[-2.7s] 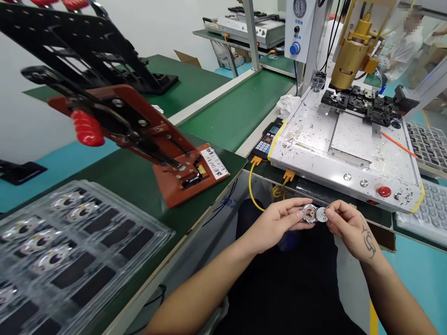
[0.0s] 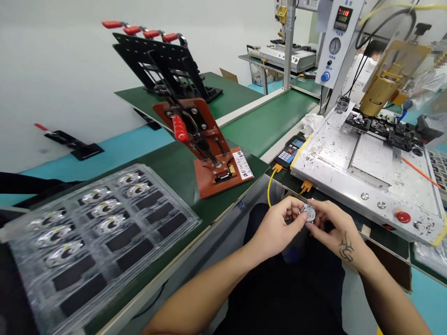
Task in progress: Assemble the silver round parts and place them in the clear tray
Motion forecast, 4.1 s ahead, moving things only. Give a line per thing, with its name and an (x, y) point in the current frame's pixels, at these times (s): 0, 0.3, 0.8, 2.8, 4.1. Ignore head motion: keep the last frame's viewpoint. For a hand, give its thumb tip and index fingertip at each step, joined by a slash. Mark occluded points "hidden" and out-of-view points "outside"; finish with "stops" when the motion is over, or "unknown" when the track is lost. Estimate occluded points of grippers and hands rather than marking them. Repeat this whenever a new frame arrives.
silver ring housing: (308, 213) (304, 206) (282, 177) (222, 175) (222, 175)
small silver disc: (309, 213) (304, 206) (282, 178) hidden hidden
assembled silver round part: hidden hidden (180, 184) outside (43, 279)
red-handled toggle press lever: (180, 128) (180, 128) (160, 67) (133, 35) (181, 127)
left hand: (309, 212)/(307, 213) (285, 193)/(283, 185) (157, 28)/(152, 81) outside/(2, 214) (105, 276)/(132, 220)
right hand: (309, 224)/(305, 201) (305, 218)/(298, 198) (280, 188)/(279, 170) outside (149, 224)/(146, 220)

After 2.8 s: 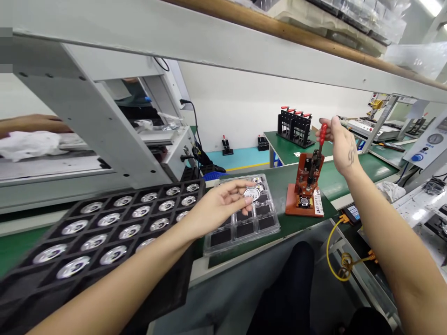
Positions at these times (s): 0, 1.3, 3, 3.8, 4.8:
assembled silver round part: (251, 194) (295, 223) hidden (24, 291) hidden
silver ring housing: hidden hidden hidden (251, 196) outside
red-handled toggle press lever: (323, 133) (318, 171) stops
left hand: (256, 199)/(255, 186) (300, 235)/(300, 213) unknown
right hand: (334, 122)/(315, 124) (308, 219)/(301, 215) (301, 285)/(299, 274) (338, 279)/(332, 276) outside

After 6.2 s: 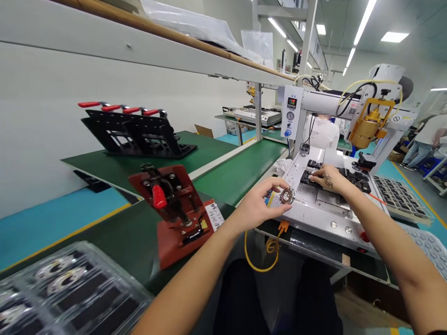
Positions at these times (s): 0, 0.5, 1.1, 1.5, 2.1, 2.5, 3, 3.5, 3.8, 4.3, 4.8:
silver ring housing: (310, 178) (320, 176) (320, 176) (320, 176) (320, 176) hidden hidden hidden hidden hidden hidden
silver ring housing: (286, 195) (306, 246) (313, 277) (309, 265) (306, 266) (307, 265) (309, 263) (302, 261) (301, 263) (302, 262) (300, 256)
small silver disc: hidden hidden (307, 235) hidden hidden hidden hidden hidden hidden (367, 215) (363, 213)
small silver disc: hidden hidden (315, 238) (317, 251) (352, 232) (378, 218) stops
clear plastic strip: hidden hidden (307, 236) (309, 247) (315, 249) (328, 264) (309, 245) (311, 248) (324, 252) (326, 261) (336, 264)
left hand: (288, 206)/(288, 190) (307, 256)/(307, 241) (312, 288)/(316, 272) (308, 274)/(314, 260) (303, 276)/(312, 264) (305, 276)/(309, 264) (307, 273)/(314, 259) (301, 272)/(307, 259) (299, 273)/(304, 263) (301, 274)/(304, 262) (299, 268)/(303, 253)
right hand: (310, 176)/(312, 176) (387, 236)/(398, 246) (328, 257)/(319, 247) (325, 256)/(319, 247) (321, 264)/(313, 262) (379, 217)/(379, 218) (318, 251)/(311, 251) (310, 253)/(305, 246) (316, 261)/(309, 260) (367, 210)/(368, 206) (310, 245)/(306, 242)

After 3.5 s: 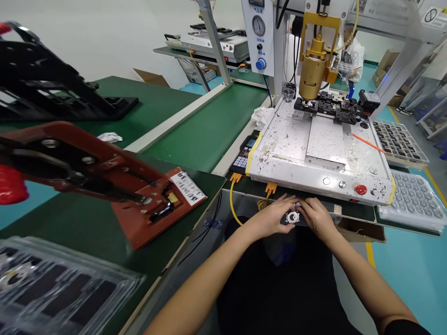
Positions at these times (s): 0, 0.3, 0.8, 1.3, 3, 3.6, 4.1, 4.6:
silver ring housing: (293, 217) (291, 219) (292, 218) (290, 213) (294, 240) (292, 224) (284, 226) (284, 229)
small silver disc: hidden hidden hidden hidden hidden (325, 226) (306, 225) (298, 228)
clear plastic strip: (300, 205) (314, 208) (316, 215) (326, 217) hidden hidden hidden hidden
left hand: (292, 226)/(297, 214) (290, 227)/(294, 218) (292, 228)/(294, 218) (289, 224)/(292, 211) (293, 251)/(296, 237) (298, 236)/(290, 217) (282, 227)/(287, 214) (281, 231)/(288, 215)
right hand: (300, 209)/(294, 203) (306, 216)/(299, 216) (364, 163)/(366, 159) (299, 202)/(296, 199) unknown

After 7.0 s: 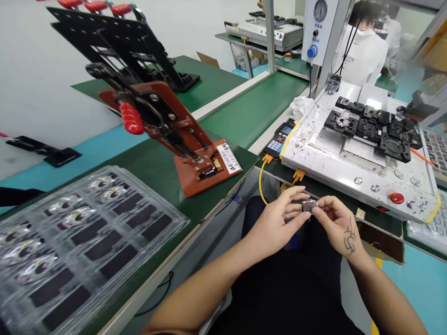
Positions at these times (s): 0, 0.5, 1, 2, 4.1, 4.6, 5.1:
silver ring housing: (309, 206) (299, 209) (268, 207) (223, 164) (193, 179) stops
small silver disc: (309, 207) (299, 209) (273, 205) (228, 163) hidden hidden hidden
left hand: (308, 215)/(307, 192) (302, 214)/(301, 212) (271, 205)/(274, 204) (149, 149)/(157, 155) outside outside (39, 239)/(21, 249)
right hand: (312, 208)/(314, 210) (302, 210)/(302, 209) (276, 213)/(264, 198) (224, 171)/(224, 158) unknown

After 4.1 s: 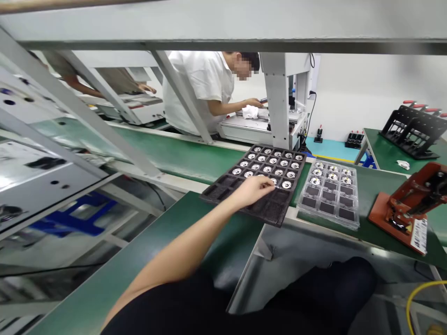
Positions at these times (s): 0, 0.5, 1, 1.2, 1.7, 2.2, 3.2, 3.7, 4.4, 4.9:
silver ring housing: (271, 183) (295, 190) (295, 190) (295, 190) hidden hidden hidden hidden hidden hidden
silver ring housing: (315, 181) (315, 181) (340, 177) outside outside hidden hidden hidden hidden hidden
left hand: (274, 186)/(274, 188) (306, 183)/(306, 186) (345, 185)/(341, 183) (436, 239)/(436, 247) unknown

